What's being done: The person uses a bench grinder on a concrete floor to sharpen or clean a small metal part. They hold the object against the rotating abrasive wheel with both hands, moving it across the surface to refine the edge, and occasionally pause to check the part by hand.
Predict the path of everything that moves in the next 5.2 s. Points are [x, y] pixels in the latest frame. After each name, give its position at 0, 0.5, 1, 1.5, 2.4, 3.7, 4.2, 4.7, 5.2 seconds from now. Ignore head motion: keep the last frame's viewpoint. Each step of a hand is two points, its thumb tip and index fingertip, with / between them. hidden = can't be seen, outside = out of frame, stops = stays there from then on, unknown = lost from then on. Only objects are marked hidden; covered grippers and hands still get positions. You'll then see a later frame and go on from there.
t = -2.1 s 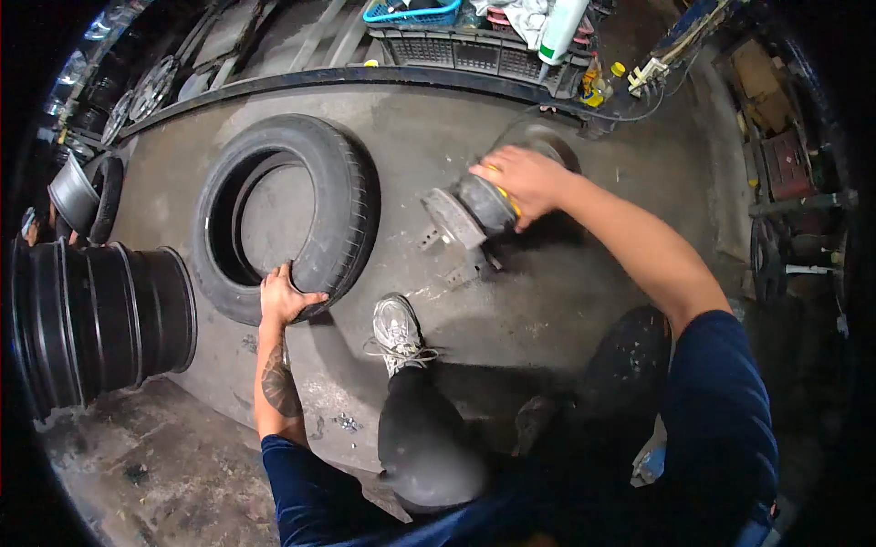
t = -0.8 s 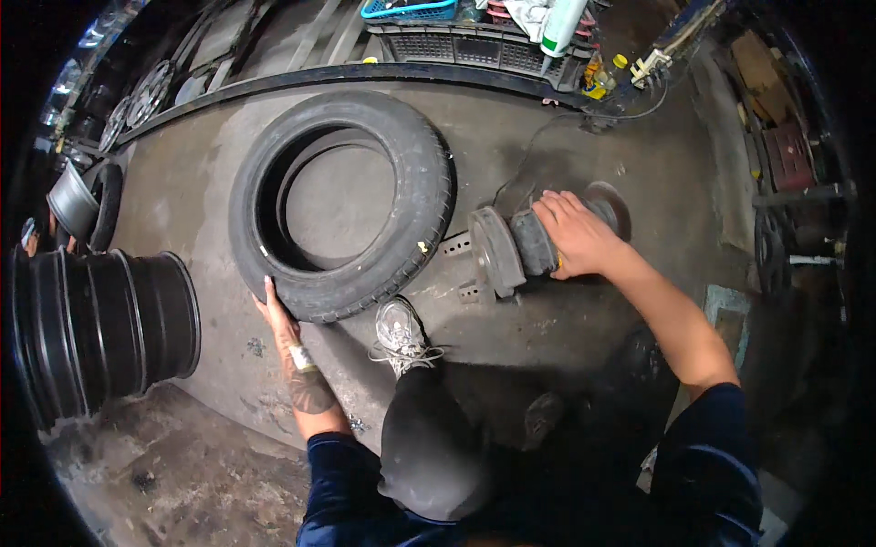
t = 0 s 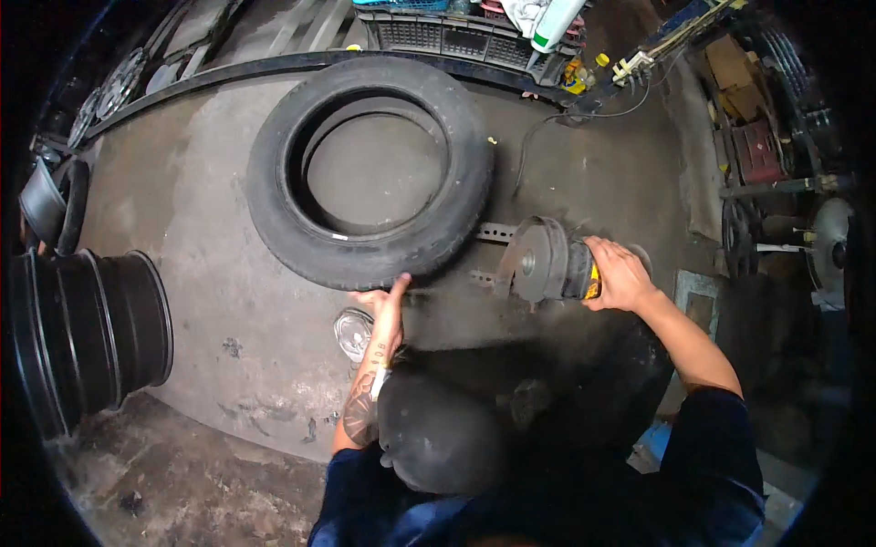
black car tire: [371, 172] [366, 173] [378, 173] [391, 180] stops
gray bench grinder with yellow label: [574, 268] [578, 290] [574, 283] [576, 295] [568, 301] [531, 303] [491, 317] [481, 322] [502, 316]
left hand: [400, 279]/[349, 289] [272, 238]/[283, 234] [279, 244]/[295, 233] [309, 262]/[306, 257] [516, 309]/[530, 249] [490, 318]/[500, 293] [431, 340]/[446, 315] [417, 326]/[415, 266] [486, 282]/[482, 270]
right hand: [590, 298]/[590, 236] [593, 318]/[586, 260] [590, 305]/[576, 251] [593, 319]/[583, 266] [584, 320]/[561, 271] [557, 316]/[518, 274] [513, 333]/[468, 298] [498, 340]/[462, 307] [653, 250]/[662, 227]

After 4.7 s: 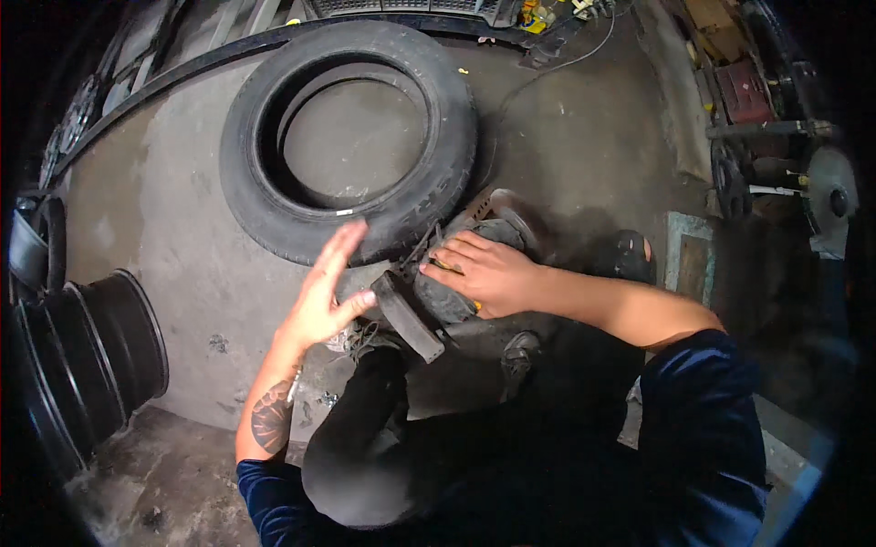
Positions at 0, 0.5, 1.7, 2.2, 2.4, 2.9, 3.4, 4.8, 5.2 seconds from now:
gray bench grinder with yellow label: [456, 282] [471, 271] [465, 279] [464, 274] [467, 262] [464, 266] [460, 270] [467, 264] [467, 264]
left hand: [379, 296]/[367, 230] [453, 236]/[449, 224] [492, 249]/[475, 246] [483, 242]/[467, 235] [481, 230]/[467, 224] [481, 222]/[471, 214] [475, 226]/[469, 215] [331, 371]/[322, 381] [332, 376]/[336, 382]
right hand: [478, 300]/[431, 267] [643, 183]/[650, 156] [648, 312]/[636, 298] [656, 208]/[646, 195] [673, 149]/[665, 132] [793, 278]/[799, 264] [743, 203]/[742, 171] [623, 302]/[606, 290] [609, 318]/[593, 309]

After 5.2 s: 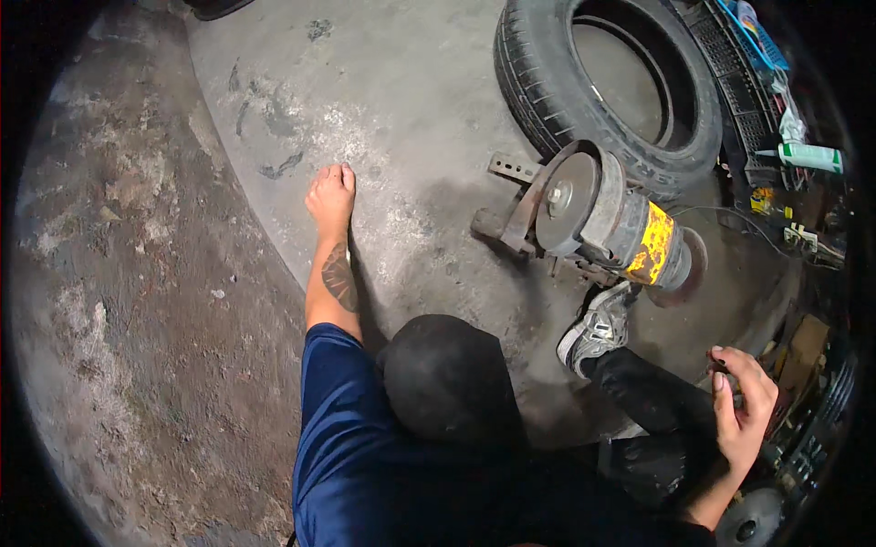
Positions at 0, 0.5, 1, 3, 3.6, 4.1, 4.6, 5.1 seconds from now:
handful of small metal nuts and bolts: [334, 178] [307, 214] hidden hidden [693, 189] hidden hidden hidden
left hand: [346, 162]/[339, 173] [286, 194]/[298, 200] [313, 189]/[314, 201] [332, 207]/[332, 224] [608, 90]/[613, 168] [675, 212]/[651, 229] [660, 191]/[650, 217] [676, 199]/[657, 229]
right hand: [722, 376]/[723, 355] [711, 388]/[713, 369] [706, 401]/[708, 378] [735, 386]/[744, 349] [709, 420]/[707, 393] [797, 244]/[791, 254] [799, 249]/[798, 253] [702, 404]/[702, 377]

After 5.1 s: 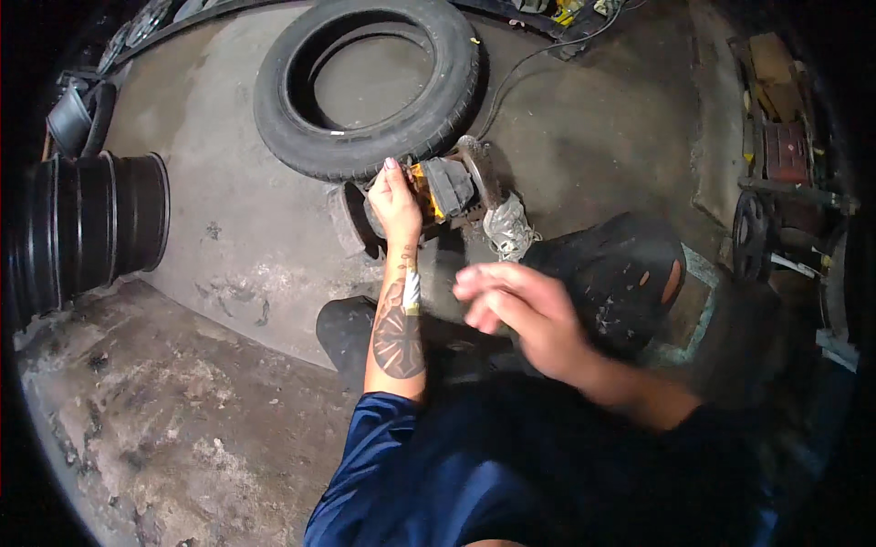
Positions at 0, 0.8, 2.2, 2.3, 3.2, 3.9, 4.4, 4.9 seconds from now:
small metal bolt: hidden hidden [466, 281] [463, 278] [516, 228] [493, 216] stops
left hand: [390, 155]/[409, 178] [389, 156]/[405, 173] [457, 269]/[472, 287] [451, 265]/[468, 283] [428, 189]/[425, 205] [427, 165]/[420, 178] stops
right hand: [496, 276]/[473, 259] [430, 237]/[430, 231] [475, 293]/[473, 276] [473, 286]/[472, 272] [515, 220]/[510, 230] [493, 212]/[490, 216] stops

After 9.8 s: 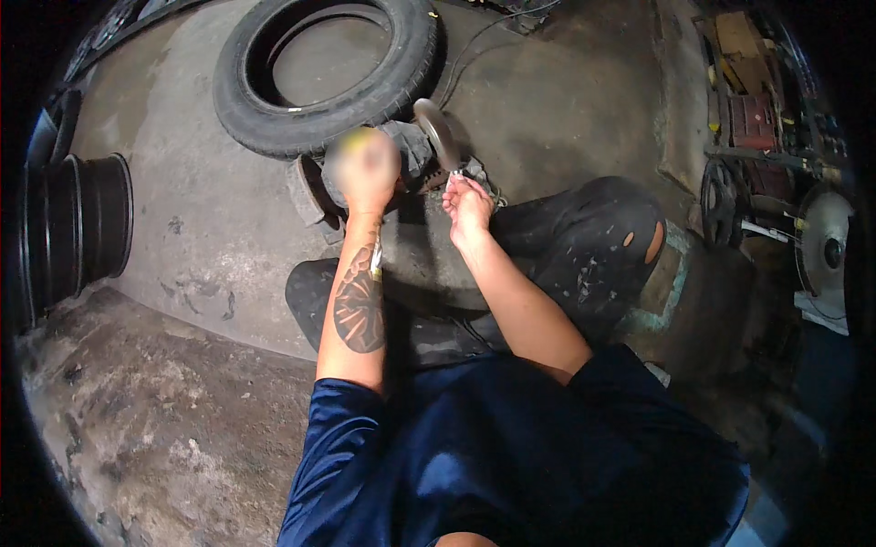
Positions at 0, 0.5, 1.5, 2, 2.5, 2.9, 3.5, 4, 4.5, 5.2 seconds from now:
small metal bolt: [457, 174] [457, 173] [456, 172] [455, 175] [430, 189] [427, 192] [457, 175] stops
right hand: [456, 171]/[453, 175] [456, 172]/[452, 175] [456, 172]/[454, 174] [454, 172]/[451, 173] [429, 196]/[425, 188] [430, 198]/[426, 192] [456, 174]/[453, 177] stops

